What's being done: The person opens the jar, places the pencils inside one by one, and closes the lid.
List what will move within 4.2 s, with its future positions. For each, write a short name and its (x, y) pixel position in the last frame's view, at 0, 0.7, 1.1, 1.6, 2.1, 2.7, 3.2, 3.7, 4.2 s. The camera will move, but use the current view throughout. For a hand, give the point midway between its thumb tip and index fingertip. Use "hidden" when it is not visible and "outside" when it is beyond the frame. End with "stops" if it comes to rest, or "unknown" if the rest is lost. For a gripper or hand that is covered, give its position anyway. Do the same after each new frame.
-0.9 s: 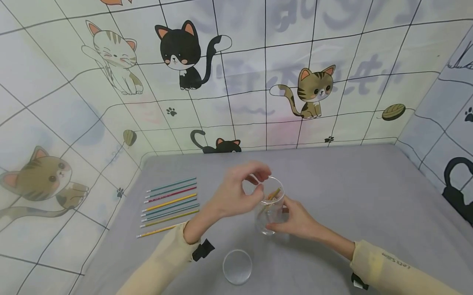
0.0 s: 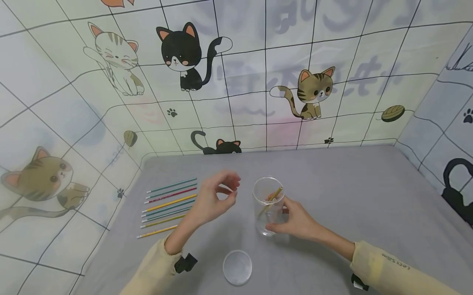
left hand: (241, 187) (231, 193) (223, 199) (210, 206) (201, 210) (195, 213) (192, 214) (193, 216) (194, 218)

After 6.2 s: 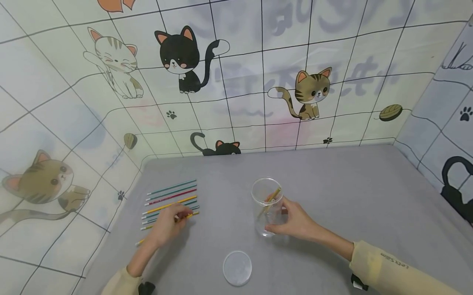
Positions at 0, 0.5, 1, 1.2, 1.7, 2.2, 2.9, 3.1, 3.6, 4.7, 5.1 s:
yellow pencil: (165, 229) (171, 220) (184, 204) (191, 199) (207, 188) (227, 176) (250, 165) (257, 163) (272, 162) (275, 175) (273, 181)
left hand: (192, 218) (199, 204) (213, 186) (220, 182) (234, 171) (251, 159) (273, 147) (280, 145) (294, 142) (296, 156) (291, 164)

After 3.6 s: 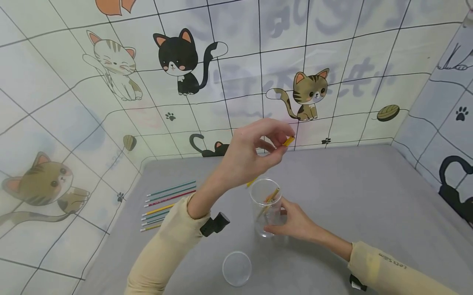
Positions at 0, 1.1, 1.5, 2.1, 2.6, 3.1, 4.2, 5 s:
yellow pencil: (270, 162) (273, 175) (272, 181) (269, 200) (268, 202) (268, 202) (269, 204) hidden
left hand: (292, 143) (293, 157) (288, 164) (285, 171) (279, 175) (283, 189) (284, 184) (230, 187)

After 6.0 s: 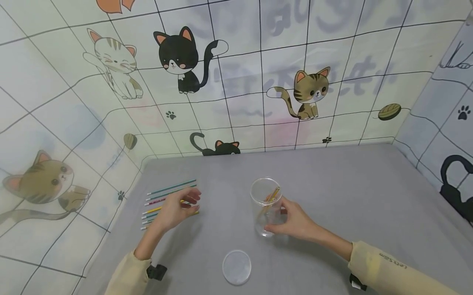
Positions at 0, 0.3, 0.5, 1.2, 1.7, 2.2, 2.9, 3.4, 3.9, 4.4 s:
dark gold pencil: (170, 221) (170, 221) (170, 221) (170, 221) (168, 220) (167, 221) (166, 221) (168, 222) (175, 219) (182, 214)
left hand: (203, 203) (199, 205) (196, 206) (193, 210) (193, 212) (193, 214) (192, 213) (192, 206) (198, 203) (205, 197)

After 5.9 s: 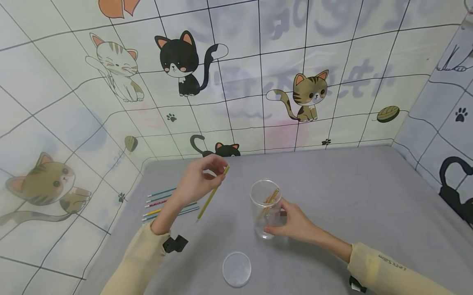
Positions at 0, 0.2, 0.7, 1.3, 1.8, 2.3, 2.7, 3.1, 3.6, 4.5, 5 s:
dark gold pencil: (213, 194) (215, 193) (222, 184) (231, 176) (240, 167) (249, 160) (258, 156) (264, 158) (264, 169) (261, 185) (267, 205)
left hand: (228, 173) (230, 171) (234, 161) (242, 151) (250, 141) (259, 133) (266, 128) (270, 129) (269, 143) (265, 158) (257, 156)

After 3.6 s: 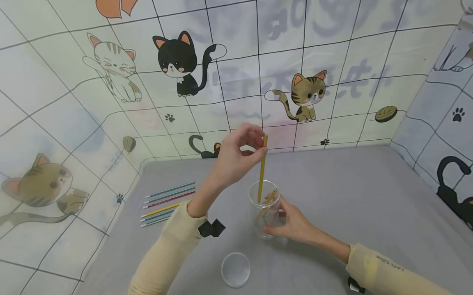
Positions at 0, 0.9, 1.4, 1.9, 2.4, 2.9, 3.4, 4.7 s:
dark gold pencil: (262, 170) (260, 185) (266, 206) stops
left hand: (267, 143) (263, 158) (255, 156) (241, 166) (236, 174) (230, 182) (218, 191) (194, 203)

